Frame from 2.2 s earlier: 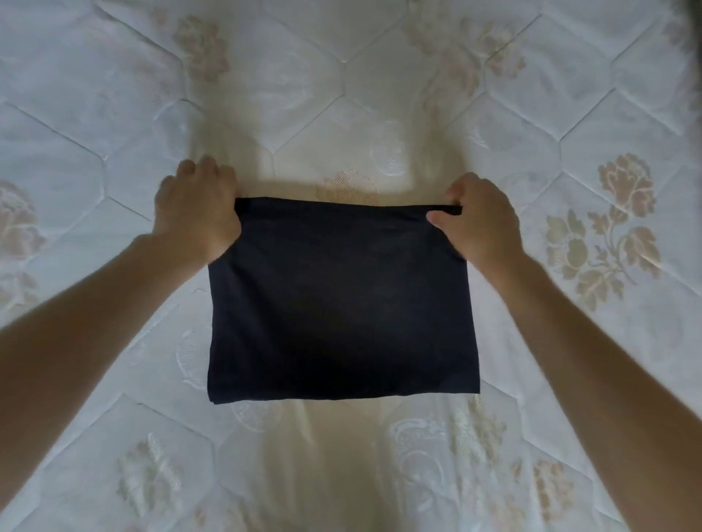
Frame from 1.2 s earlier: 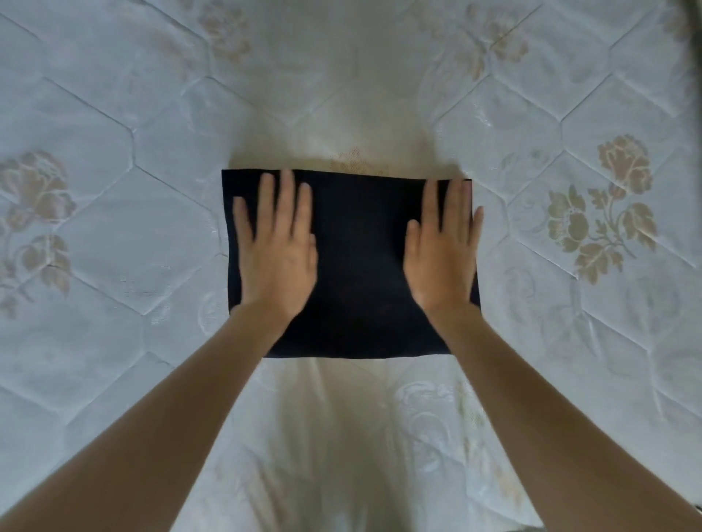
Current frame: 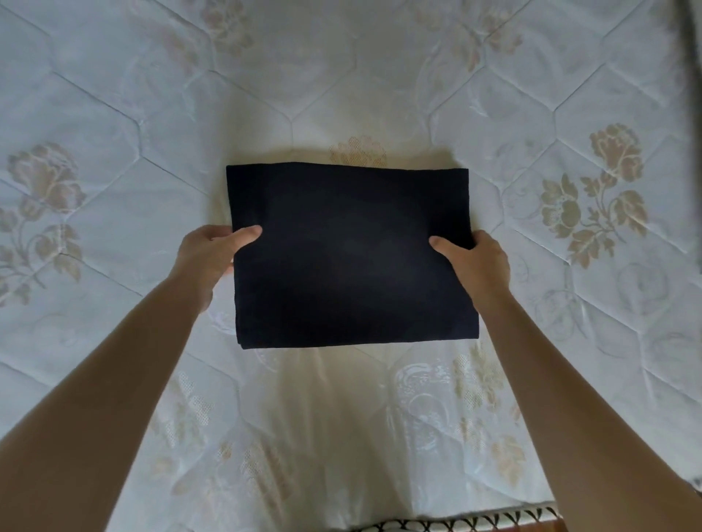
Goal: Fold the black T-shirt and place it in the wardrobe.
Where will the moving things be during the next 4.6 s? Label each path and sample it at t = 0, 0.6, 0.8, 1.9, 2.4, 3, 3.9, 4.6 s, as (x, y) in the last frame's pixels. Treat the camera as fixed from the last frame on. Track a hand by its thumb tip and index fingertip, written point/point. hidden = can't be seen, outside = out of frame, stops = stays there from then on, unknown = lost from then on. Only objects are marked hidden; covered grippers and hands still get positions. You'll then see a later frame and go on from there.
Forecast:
left hand: (259, 225)/(243, 233) (252, 218)/(256, 227) (241, 216)/(244, 238) unknown
right hand: (434, 234)/(454, 240) (443, 216)/(453, 216) (448, 212)/(461, 211) unknown

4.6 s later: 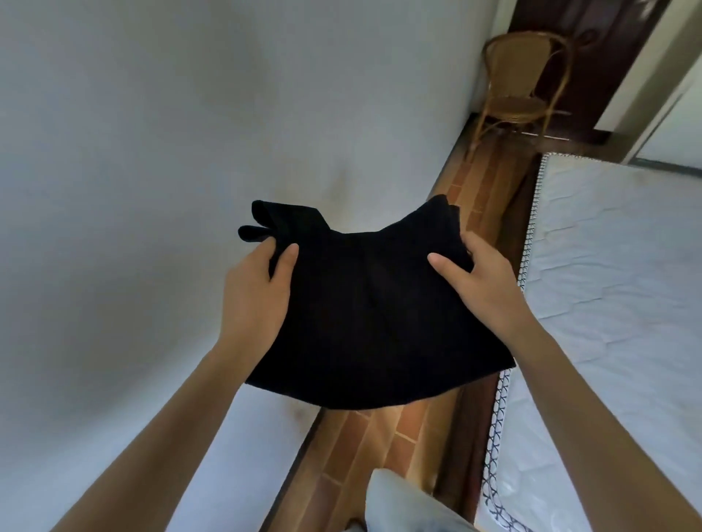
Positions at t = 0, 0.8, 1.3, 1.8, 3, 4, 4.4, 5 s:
folded black T-shirt: (373, 316) (498, 164) (512, 104) (528, 61) (559, 17) outside outside outside
left hand: (290, 241)/(293, 268) (461, 109)/(454, 126) (481, 57)/(477, 70) (503, 23)/(501, 35) outside/(532, 6) outside outside outside
right hand: (431, 250)/(434, 240) (557, 127)/(564, 130) (560, 66)/(566, 67) (574, 28)/(580, 29) outside outside outside outside

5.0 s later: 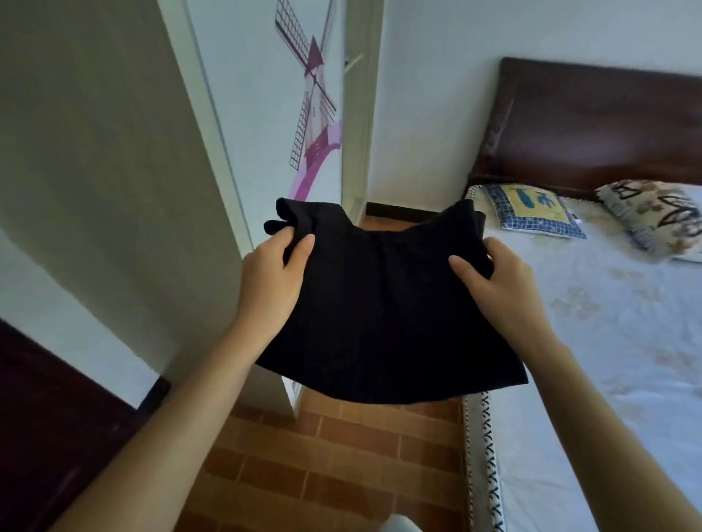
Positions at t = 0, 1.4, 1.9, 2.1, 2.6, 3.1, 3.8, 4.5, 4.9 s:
folded black T-shirt: (386, 313) (430, 96) (420, 81) (414, 74) (403, 52) (373, 37) (328, 40) (324, 61) (321, 64)
left hand: (309, 234)/(308, 252) (405, 50)/(400, 63) (397, 41)/(393, 52) (392, 37)/(390, 45) (378, 23)/(375, 32) (345, 13)/(347, 16) (302, 25)/(299, 21) (324, 48)/(316, 65) (319, 62)/(312, 66)
right hand: (451, 255)/(463, 255) (457, 64)/(464, 70) (447, 56)/(449, 58) (438, 51)/(440, 53) (418, 32)/(421, 34) (384, 14)/(385, 19) (327, 16)/(329, 18) (327, 49)/(323, 54) (324, 50)/(320, 52)

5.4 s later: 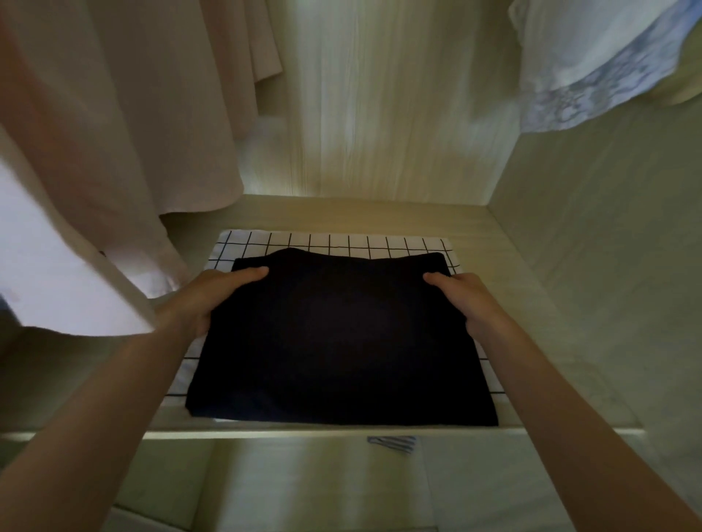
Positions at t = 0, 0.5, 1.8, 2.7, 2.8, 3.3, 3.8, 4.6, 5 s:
sliding wardrobe door with windmill picture: (46, 390) (46, 390) (46, 390) (46, 390) (46, 390) (46, 390) (46, 390) (46, 390) outside
left hand: (272, 274)/(265, 288) (240, 282)/(233, 265) (345, 331)/(341, 297) (272, 329)/(275, 293) (274, 325)/(277, 291) (271, 343)/(269, 325) outside/(70, 445) outside outside
right hand: (424, 275)/(424, 285) (438, 276)/(434, 269) (352, 323)/(355, 289) (375, 339)/(393, 300) (376, 337)/(393, 299) (364, 326)/(369, 341) (257, 312)/(216, 355) outside outside

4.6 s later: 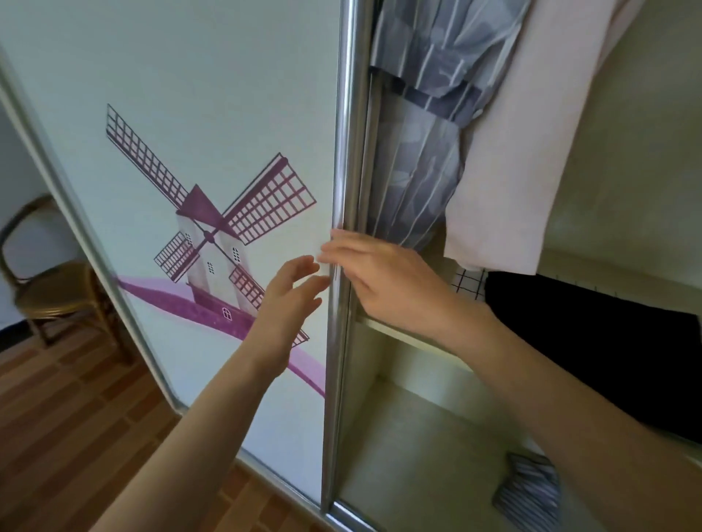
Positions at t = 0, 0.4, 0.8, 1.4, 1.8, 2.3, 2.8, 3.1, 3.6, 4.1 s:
sliding wardrobe door with windmill picture: (208, 225) (208, 226) (217, 232) (269, 253) (308, 269) (378, 295) (468, 327) (529, 349) (647, 391) outside
left hand: (330, 269)/(322, 253) (338, 277)/(331, 261) (355, 291)/(342, 265) (434, 320)/(420, 292) (503, 344)/(490, 321) (624, 385)/(610, 365) outside outside outside outside
right hand: (345, 276)/(318, 251) (348, 282)/(335, 261) (355, 292)/(342, 263) (440, 326)/(427, 295) (510, 344)/(497, 318) (626, 384)/(609, 358) outside outside outside outside

